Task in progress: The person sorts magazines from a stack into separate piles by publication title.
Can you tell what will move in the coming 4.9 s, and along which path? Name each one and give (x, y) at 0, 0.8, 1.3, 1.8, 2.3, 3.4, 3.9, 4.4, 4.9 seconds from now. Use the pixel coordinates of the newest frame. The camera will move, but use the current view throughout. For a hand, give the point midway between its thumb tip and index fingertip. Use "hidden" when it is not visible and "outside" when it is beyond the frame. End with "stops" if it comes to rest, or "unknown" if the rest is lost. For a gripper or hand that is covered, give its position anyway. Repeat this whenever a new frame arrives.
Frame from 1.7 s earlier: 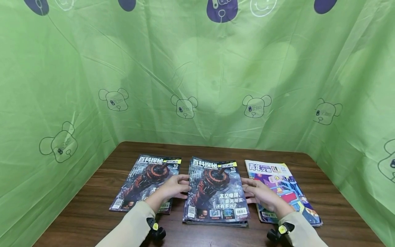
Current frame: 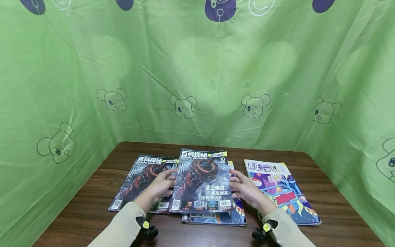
dark science magazine with red machine cover: (202, 180) (177, 180) (161, 181) (152, 181) (148, 181) (149, 183) stops
left hand: (174, 177) (149, 177) (134, 178) (125, 178) (121, 178) (120, 179) (121, 178) (131, 173) (141, 173)
right hand: (229, 178) (203, 176) (188, 176) (176, 176) (171, 176) (173, 178) (176, 179) (179, 177) (185, 176)

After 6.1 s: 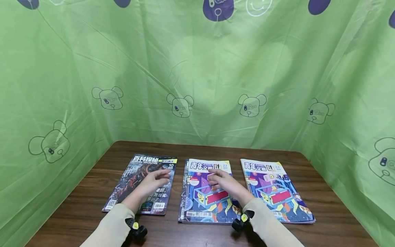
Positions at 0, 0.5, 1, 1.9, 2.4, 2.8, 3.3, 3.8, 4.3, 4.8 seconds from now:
left hand: (167, 176) (177, 178) (182, 180) (183, 182) (184, 182) (185, 182) (187, 183) (190, 184) stops
right hand: (209, 175) (220, 175) (229, 177) (239, 182) (238, 183) (238, 184) (239, 184) (239, 182) stops

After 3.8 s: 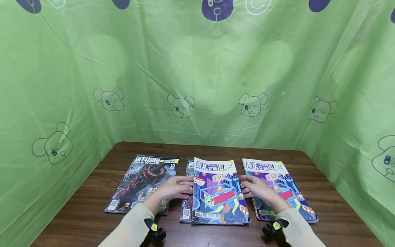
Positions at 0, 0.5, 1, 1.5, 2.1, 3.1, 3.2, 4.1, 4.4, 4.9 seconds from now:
colorful purple cartoon-cover magazine: (218, 190) (219, 190) (218, 188) (219, 182) (223, 181) (251, 182) (254, 181) (278, 186) stops
left hand: (191, 184) (192, 185) (192, 184) (192, 183) (196, 181) (224, 180) (227, 180) (253, 187) (254, 188) (255, 190)
right hand: (241, 182) (241, 181) (241, 180) (242, 178) (247, 177) (273, 178) (277, 179) (302, 182) stops

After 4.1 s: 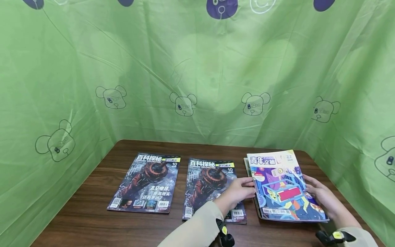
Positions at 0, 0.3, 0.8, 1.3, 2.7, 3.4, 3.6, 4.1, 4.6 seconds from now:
left hand: (255, 186) (256, 188) (257, 189) (257, 189) (228, 180) (198, 175) (192, 174) (185, 180) (186, 183)
right hand: (304, 182) (305, 182) (304, 182) (304, 183) (261, 176) (246, 176) (245, 177) (244, 180) (242, 182)

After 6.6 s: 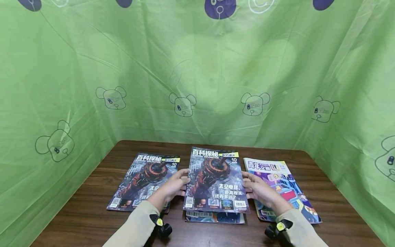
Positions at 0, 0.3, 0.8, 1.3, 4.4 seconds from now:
dark science magazine with red machine cover: (216, 179) (212, 177) (197, 176) (178, 176) (149, 182)
left hand: (188, 176) (184, 175) (169, 173) (151, 173) unknown
right hand: (241, 179) (237, 178) (222, 176) (202, 177) (175, 174)

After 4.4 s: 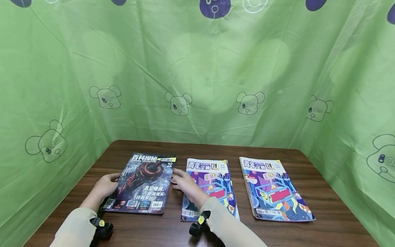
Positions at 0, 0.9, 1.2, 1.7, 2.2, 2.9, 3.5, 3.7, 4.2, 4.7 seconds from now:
right hand: (171, 174) (181, 176) (187, 175) (198, 175) (212, 175) (230, 175) (234, 180) stops

